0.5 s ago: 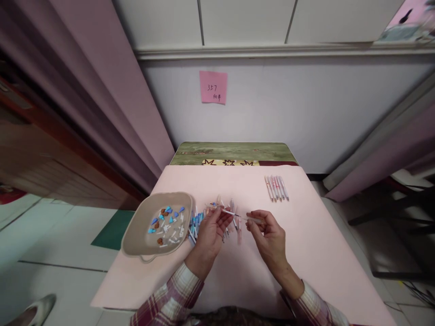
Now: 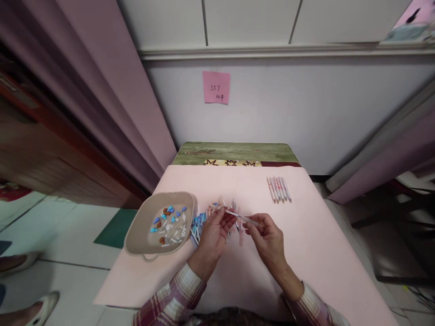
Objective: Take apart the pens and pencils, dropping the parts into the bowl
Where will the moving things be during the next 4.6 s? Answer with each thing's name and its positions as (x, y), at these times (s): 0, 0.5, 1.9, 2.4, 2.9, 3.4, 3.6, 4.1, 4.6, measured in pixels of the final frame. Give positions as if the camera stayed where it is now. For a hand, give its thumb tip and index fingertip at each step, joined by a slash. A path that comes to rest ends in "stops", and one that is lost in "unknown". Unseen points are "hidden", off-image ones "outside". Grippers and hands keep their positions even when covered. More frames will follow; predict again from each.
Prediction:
pale pink pen with refill: (229, 213) (234, 215) (233, 221) (233, 222) (232, 223) (233, 227) (235, 219) (268, 187) (267, 190)
translucent pen grip section: (252, 222) (248, 222) (243, 228) (241, 230) (238, 231) (237, 234) (239, 229) hidden hidden
left hand: (225, 208)/(225, 210) (229, 210)/(231, 211) (229, 215)/(229, 215) (230, 215)/(230, 217) (232, 216)/(232, 218) (233, 217)/(233, 218) (234, 219)/(230, 214) (224, 228)/(223, 227) (213, 236)/(212, 234)
right hand: (248, 224)/(251, 220) (248, 225)/(249, 220) (241, 230)/(244, 230) (242, 229)/(242, 238) (241, 231)/(241, 241) (237, 237)/(240, 241) (247, 226)/(248, 230) (271, 195)/(275, 197) (238, 215)/(236, 218)

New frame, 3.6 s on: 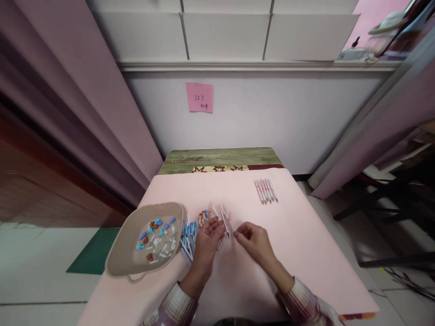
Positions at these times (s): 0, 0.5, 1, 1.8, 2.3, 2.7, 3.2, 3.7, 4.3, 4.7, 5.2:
pale pink pen with refill: (226, 225) (256, 190) stops
white pen refill: hidden hidden hidden hidden (213, 214) (238, 197) (240, 211) (237, 228) (229, 265) (232, 265) (224, 269)
pale pink pen barrel: hidden hidden hidden hidden hidden hidden (209, 209) (213, 222) (209, 252) (209, 252) (204, 254)
left hand: (224, 224)/(220, 221) (215, 235)/(214, 234) (204, 245)/(203, 243) (201, 255)/(201, 254) (203, 257)/(204, 257) (205, 228)/(205, 227) (211, 212)/(208, 210) (214, 215)/(218, 223) (211, 248)/(211, 246) (208, 252)/(209, 252) (206, 252)/(206, 253)
right hand: (238, 230)/(239, 234) (259, 197)/(263, 200) (229, 220)/(228, 224) (215, 214)/(218, 207) (211, 213)/(215, 208) (238, 197)/(238, 192) (242, 216)/(241, 215) (244, 241)/(243, 238) (245, 279)/(241, 277) (247, 280)/(244, 280) (237, 283)/(234, 286)

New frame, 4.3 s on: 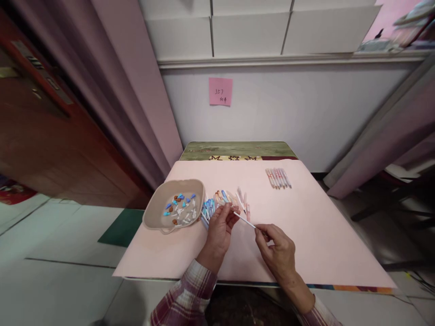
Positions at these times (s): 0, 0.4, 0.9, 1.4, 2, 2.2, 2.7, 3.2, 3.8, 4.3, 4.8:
white pen refill: (245, 221) (248, 221) (241, 224) (236, 220) (234, 216) (233, 217) (232, 214) (232, 215) hidden hidden hidden
pale pink pen barrel: (228, 209) (228, 210) (223, 212) (225, 215) (221, 212) (220, 213) (216, 210) (217, 211) (219, 210) (223, 213) (223, 213)
translucent pen grip section: (245, 198) (245, 198) (245, 198) (245, 198) (244, 197) (247, 194) (259, 220) (256, 222) (242, 218) (239, 221) (239, 221)
left hand: (230, 205)/(230, 207) (227, 208)/(228, 211) (225, 210)/(224, 213) (229, 213)/(231, 217) (225, 212)/(224, 213) (224, 212)/(223, 213) (221, 209)/(220, 211) (223, 211)/(222, 213) stops
right hand: (260, 231)/(255, 231) (262, 232)/(258, 234) (252, 234)/(249, 237) (245, 224)/(245, 229) (246, 196)/(247, 201) (251, 193)/(250, 199) (257, 224)/(259, 222) (253, 225)/(254, 222) (243, 222)/(245, 219) (244, 224)/(245, 228) (241, 226)/(244, 223)

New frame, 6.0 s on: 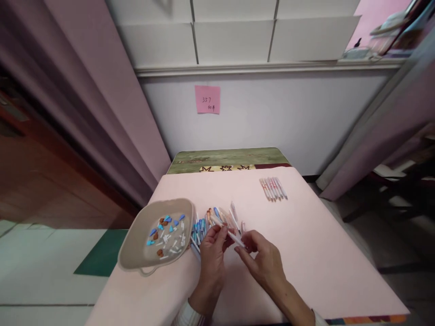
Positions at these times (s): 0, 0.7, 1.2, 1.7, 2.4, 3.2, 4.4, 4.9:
pale pink pen barrel: (227, 231) (243, 199) (260, 185) (262, 190) stops
translucent pen grip section: (238, 241) (248, 210) hidden hidden hidden hidden hidden hidden
white pen refill: hidden (236, 217) (236, 217) (236, 217) (237, 220) (237, 221) (232, 248) (233, 247)
pale pink pen barrel: hidden hidden hidden hidden (220, 229) (214, 234) (212, 235) (220, 242)
left hand: (228, 227)/(227, 228) (229, 216)/(225, 211) (221, 219)/(220, 220) (217, 224)/(215, 225) (220, 227)/(220, 230) (218, 233)/(216, 234) (215, 234)/(215, 236) (224, 239)/(225, 243)
right hand: (239, 247)/(241, 244) (250, 213)/(251, 218) (264, 193)/(268, 196) (237, 212)/(240, 218) (243, 224)/(243, 225) (244, 228)/(245, 227) (249, 260)/(248, 263) (247, 250)/(247, 245)

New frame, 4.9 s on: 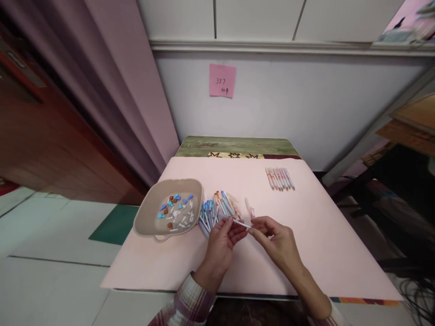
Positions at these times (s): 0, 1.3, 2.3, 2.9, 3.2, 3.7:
white pen refill: (241, 224) (233, 216) hidden hidden hidden hidden
pale pink pen barrel: (228, 219) (216, 213) (233, 216) (234, 217) (234, 216) (238, 213)
translucent pen grip section: (247, 206) (259, 223) (247, 225) (247, 226) (246, 225) (247, 221)
left hand: (233, 217)/(233, 220) (221, 211)/(222, 213) (235, 214)/(236, 216) (235, 214)/(236, 216) (237, 213)/(237, 216) (239, 209)/(238, 213)
right hand: (255, 228)/(254, 224) (258, 226)/(257, 220) (253, 227)/(254, 229) stops

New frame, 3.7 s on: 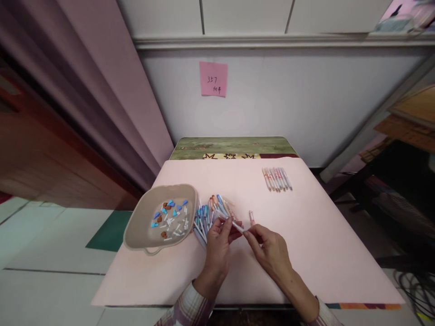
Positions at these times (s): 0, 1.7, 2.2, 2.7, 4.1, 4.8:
pale pink pen barrel: (232, 222) (263, 178) stops
white pen refill: hidden hidden hidden hidden (229, 211) (264, 207)
left hand: (233, 219)/(233, 221) (260, 261)/(258, 261) (252, 245)/(248, 246) (232, 232)/(226, 240) (227, 225)/(225, 235) (246, 196)/(243, 203)

